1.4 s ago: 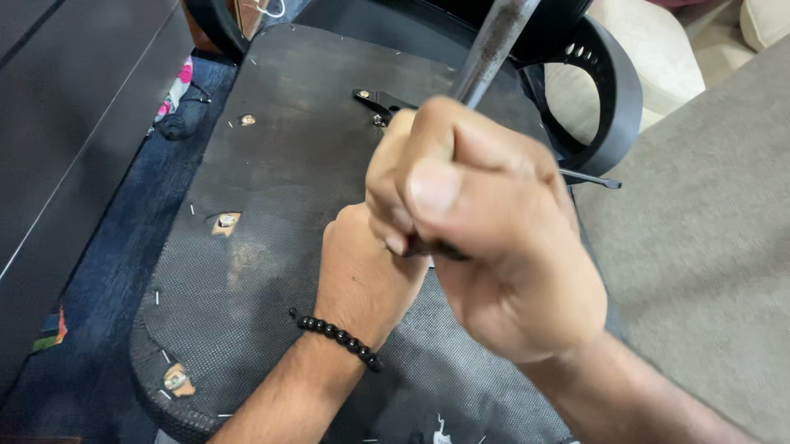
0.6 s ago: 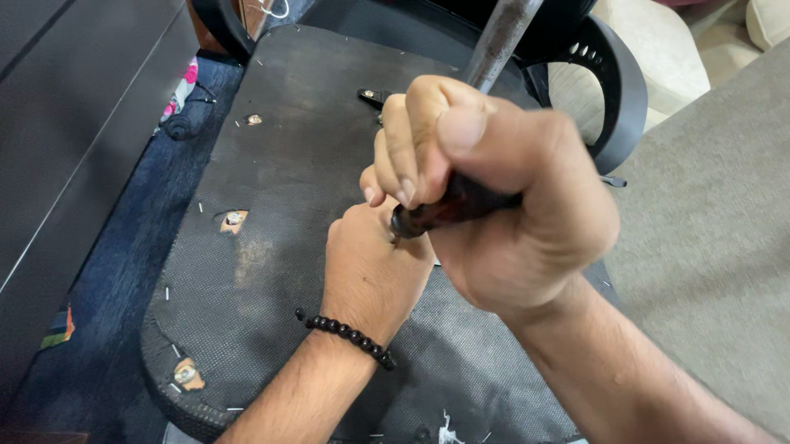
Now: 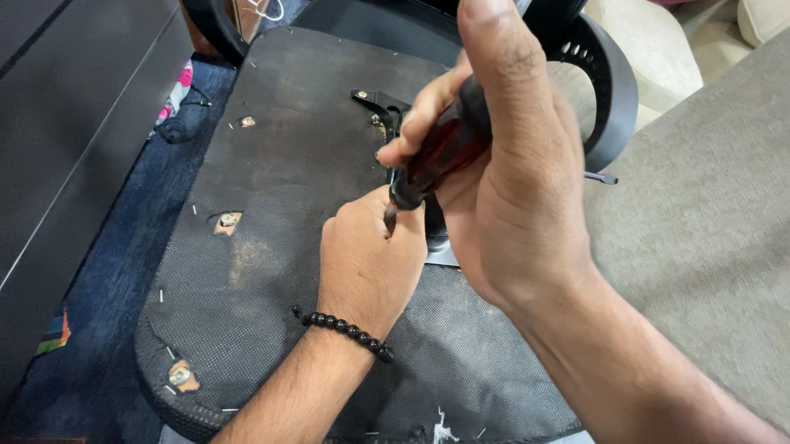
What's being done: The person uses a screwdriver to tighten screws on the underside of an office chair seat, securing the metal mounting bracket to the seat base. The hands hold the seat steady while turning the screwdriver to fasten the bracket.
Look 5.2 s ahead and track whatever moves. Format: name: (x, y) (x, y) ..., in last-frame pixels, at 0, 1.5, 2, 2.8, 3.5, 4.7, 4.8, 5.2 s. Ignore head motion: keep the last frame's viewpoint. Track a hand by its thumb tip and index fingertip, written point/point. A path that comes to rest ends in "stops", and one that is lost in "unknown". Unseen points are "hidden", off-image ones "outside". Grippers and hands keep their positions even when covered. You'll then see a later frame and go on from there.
red and black handled screwdriver: (434, 154) (436, 141) (413, 136) (429, 157) (411, 195) (396, 169) (394, 171) (394, 163)
left hand: (413, 194)/(419, 228) (416, 187)/(417, 216) (424, 180)/(419, 212) (428, 194)/(412, 246) (398, 206)/(393, 178) (397, 186)/(410, 209) (408, 178)/(411, 204) (415, 180)/(414, 217)
right hand: (484, 11)/(443, 106) (524, 80)/(444, 127) (492, 24)/(422, 64) outside/(447, 105) (335, 64)/(352, 167) (442, 88)/(397, 136) (441, 102)/(399, 137) (420, 107)/(391, 115)

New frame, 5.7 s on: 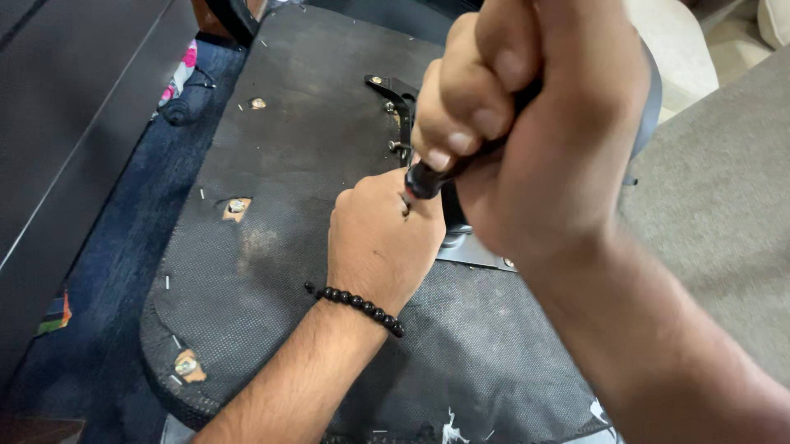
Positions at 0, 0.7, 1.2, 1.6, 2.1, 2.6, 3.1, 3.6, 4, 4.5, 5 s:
red and black handled screwdriver: (467, 153) (476, 146) (422, 140) (419, 163) (431, 164) (491, 143) (470, 102) (445, 144) (470, 101) (470, 133) (454, 143)
left hand: (433, 162)/(425, 204) (434, 157)/(416, 208) (423, 159)/(422, 205) (444, 173)/(423, 208) (427, 173)/(417, 213) (434, 183)/(430, 206) (432, 168)/(421, 218) (429, 168)/(432, 165) (443, 159)/(432, 167) (415, 152)/(428, 178) (426, 155)/(423, 201)
right hand: outside/(526, 107) outside/(567, 88) (540, 15)/(485, 170) (550, 3)/(480, 166) outside/(469, 102) outside/(463, 26) (406, 69)/(416, 74) (457, 56)/(444, 114) (437, 79)/(463, 79) (642, 28)/(493, 130) outside/(556, 97)

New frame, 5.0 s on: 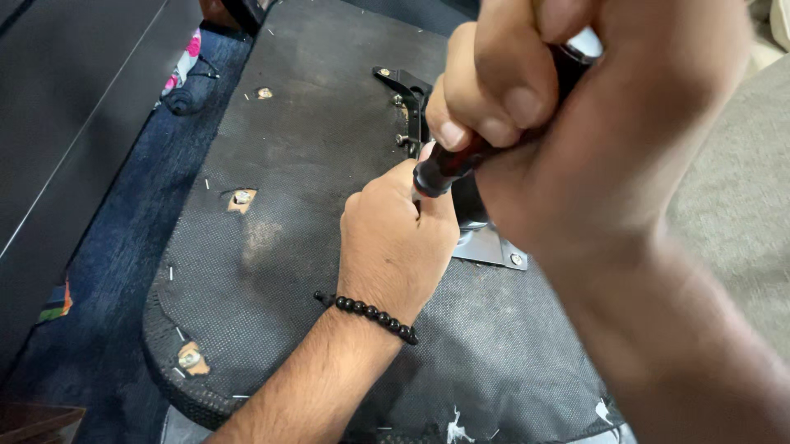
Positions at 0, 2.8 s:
red and black handled screwdriver: (475, 142) (433, 128)
left hand: (444, 154)/(437, 200) (409, 129)/(430, 204)

